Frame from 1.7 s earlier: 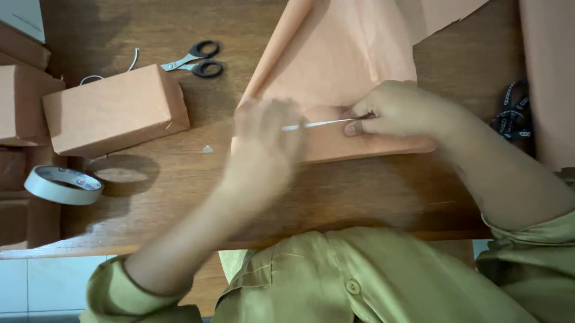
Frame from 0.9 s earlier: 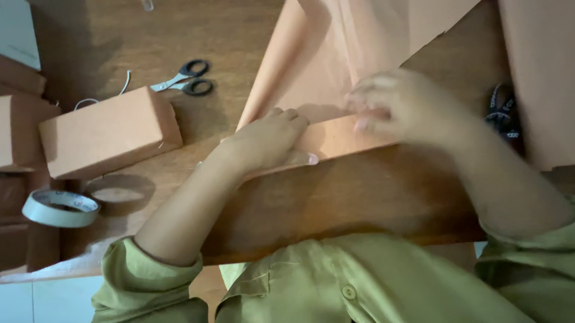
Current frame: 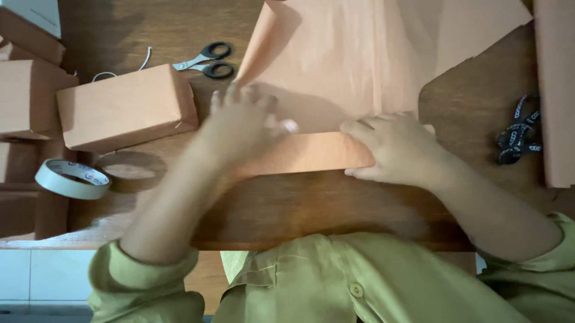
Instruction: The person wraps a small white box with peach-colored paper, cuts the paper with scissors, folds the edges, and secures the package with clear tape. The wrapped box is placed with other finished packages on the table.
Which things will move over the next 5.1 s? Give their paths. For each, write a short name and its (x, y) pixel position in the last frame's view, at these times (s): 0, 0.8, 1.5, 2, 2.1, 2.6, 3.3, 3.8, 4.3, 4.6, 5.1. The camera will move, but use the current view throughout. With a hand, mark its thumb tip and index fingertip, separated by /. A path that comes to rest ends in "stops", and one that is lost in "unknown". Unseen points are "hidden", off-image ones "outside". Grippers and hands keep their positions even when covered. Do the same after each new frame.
peach wrapping paper: (314, 148) (312, 134) (305, 134) (272, 116) (272, 114) (266, 112) (267, 115) (267, 115) (269, 117) (269, 120) (270, 124)
peach paper sheet with curled edge: (368, 54) (386, 51) (387, 59) (375, 80) (391, 72) stops
black-handled scissors: (201, 63) (201, 63) (235, 19) (394, 151) (408, 158) (387, 182) (376, 175) (368, 166) (369, 163) (353, 156) (345, 149)
left hand: (289, 126)/(272, 94) (318, 168)/(309, 107) (310, 146)/(308, 112) (266, 118)/(280, 92) (261, 117)/(275, 87) (277, 114)/(266, 90) (279, 116)/(268, 92) (281, 116)/(268, 91) (281, 117)/(270, 91) (280, 117)/(268, 93) (280, 123)/(269, 96)
right hand: (352, 173)/(345, 127) (276, 59)/(270, 56) (269, 34)/(256, 16) (425, 168)/(398, 138) (425, 187)/(404, 157) (396, 208)/(384, 188) (385, 194)/(376, 185) (377, 182)/(368, 175) (376, 175)/(368, 171) (359, 172)/(356, 165) (350, 169)/(345, 161)

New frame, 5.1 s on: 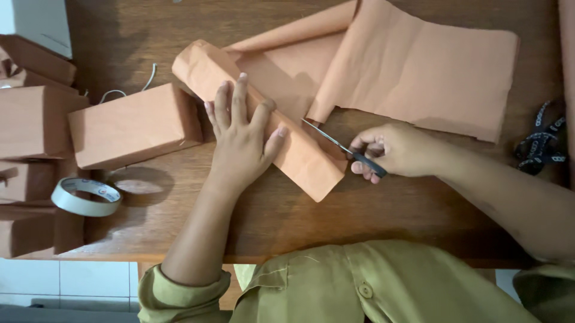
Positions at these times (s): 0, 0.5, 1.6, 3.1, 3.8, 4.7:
small white box: (261, 123) (258, 126) (263, 130) (270, 130) (271, 129) (270, 123)
peach wrapping paper: (274, 132) (275, 134) (279, 135) (286, 151) stops
peach paper sheet with curled edge: (386, 70) (386, 70) (386, 70) (386, 70) (386, 70) (393, 50)
black-handled scissors: (349, 152) (334, 144) (321, 126) (305, 105) (293, 91) (295, 69)
left hand: (283, 131)/(271, 105) (283, 134)/(269, 107) (293, 150)/(271, 111) (282, 156)/(262, 117) (284, 156)/(263, 117) (290, 152)/(265, 116)
right hand: (356, 171)/(352, 162) (341, 161)/(341, 153) (323, 141)/(326, 134) (303, 119)/(305, 111) (296, 103)/(299, 99) (307, 92)/(309, 75)

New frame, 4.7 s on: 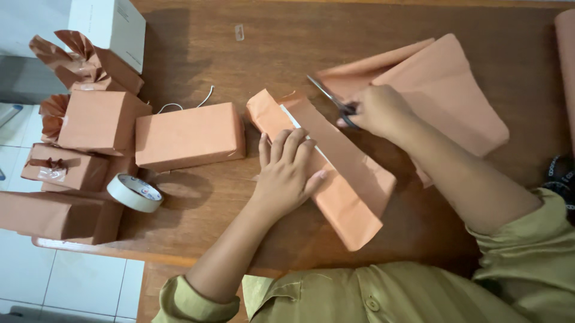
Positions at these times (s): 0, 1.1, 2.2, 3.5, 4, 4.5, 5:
small white box: (312, 145) (347, 153) (339, 152) (329, 163) (321, 164) (313, 165) hidden
peach wrapping paper: (325, 170) (355, 161) (347, 167) (342, 174) (338, 176) (335, 177) (341, 162)
peach paper sheet with curled edge: (431, 99) (479, 92) stops
black-handled scissors: (338, 103) (404, 103) stops
left hand: (326, 173)/(308, 138) (338, 169)/(329, 150) (334, 165)/(329, 134) (293, 157)/(287, 160) (289, 187)/(289, 160) (271, 175)/(265, 158) (314, 185)/(318, 154)
right hand: (344, 124)/(347, 110) (412, 141)/(411, 111) (363, 158)/(363, 129) (342, 200)/(333, 165) (342, 197)/(332, 168) (344, 193)/(332, 168) (336, 180)/(327, 169)

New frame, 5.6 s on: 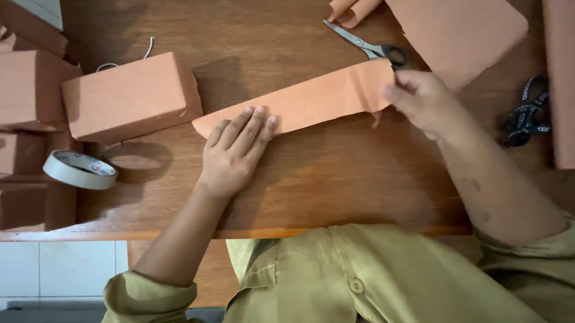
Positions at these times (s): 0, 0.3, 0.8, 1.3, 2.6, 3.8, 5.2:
small white box: hidden hidden hidden hidden hidden (310, 82) (313, 117)
peach wrapping paper: (301, 103) (308, 101) (302, 101) (301, 99) (307, 100) (318, 118) (323, 102)
left hand: (261, 136)/(271, 116) (264, 132)/(271, 115) (267, 127)/(271, 114) (267, 127)/(272, 113) (272, 135)/(266, 107) (258, 122)/(242, 86) (302, 171)/(325, 150)
right hand: (381, 88)/(375, 90) (383, 99)/(378, 93) (369, 92)/(384, 50) (392, 73)/(393, 41) (403, 76)/(430, 40) (343, 107)/(338, 59) (350, 151)/(333, 124)

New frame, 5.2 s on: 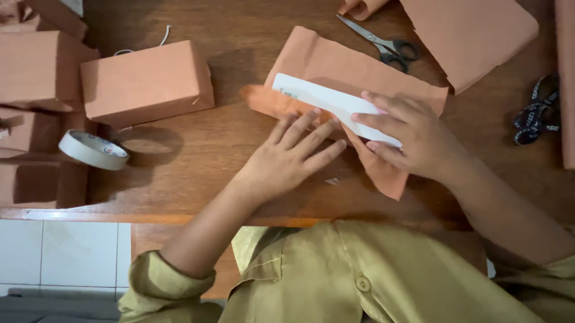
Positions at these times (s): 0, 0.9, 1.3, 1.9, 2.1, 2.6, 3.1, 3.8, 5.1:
small white box: (336, 108) (356, 134) (347, 134) (348, 134) (350, 127) (396, 68) (441, 88) stops
peach wrapping paper: (346, 94) (339, 116) (336, 118) (353, 112) (353, 108) (389, 82) (425, 81) stops
roll of clear tape: (94, 150) (94, 150) (94, 150) (94, 150) (94, 150) (94, 150) (106, 157) (131, 155) (166, 158)
peach wrapped rectangular box: (146, 84) (146, 84) (146, 84) (146, 84) (146, 84) (146, 84) (146, 84) outside outside
left hand: (318, 161)/(344, 141) (303, 165)/(290, 157) (292, 155)/(279, 148) (298, 164)/(291, 124) (295, 159)/(290, 124) (208, 135)/(170, 117) (133, 158)/(60, 168) (140, 169)/(93, 154) (131, 144)/(127, 128)
right hand: (368, 145)/(355, 116) (437, 141)/(441, 137) (424, 132)/(442, 135) (354, 170)/(343, 119) (351, 150)/(341, 121) (387, 103)/(386, 84) (198, 126)/(153, 64) (159, 32)/outside (145, 96)/(148, 87)

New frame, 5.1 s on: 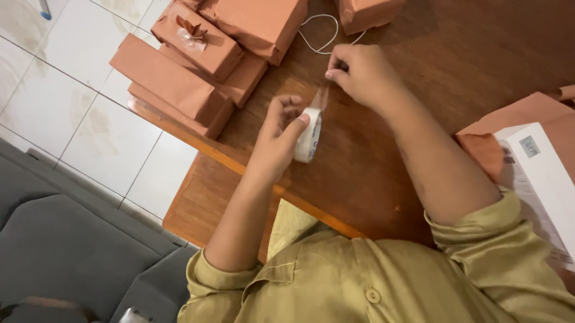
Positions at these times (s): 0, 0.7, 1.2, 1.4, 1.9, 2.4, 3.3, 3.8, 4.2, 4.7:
small white box: (546, 188) (546, 188) (546, 188) (536, 186) (453, 155) (450, 149) (520, 157) (566, 157) stops
peach wrapping paper: (521, 170) (521, 170) (521, 170) (513, 186) (436, 164) (443, 154) (521, 170) (552, 204) stops
black-handled scissors: hidden hidden hidden hidden hidden outside outside (489, 150) (409, 136) (393, 144)
roll of clear tape: (308, 135) (322, 127) (356, 126) (356, 126) (356, 126) (356, 126) (356, 126) (356, 126) (328, 133) (327, 138)
left hand: (306, 114)/(301, 96) (317, 105)/(302, 83) outside outside outside (570, 255)/outside outside (396, 109)/(379, 71) (324, 139)/(327, 147) (312, 153)/(322, 154)
right hand: (325, 74)/(332, 68) (363, 93)/(386, 73) outside outside outside outside outside (518, 183)/(491, 145) (432, 151)/(406, 139) (407, 154)/(385, 147)

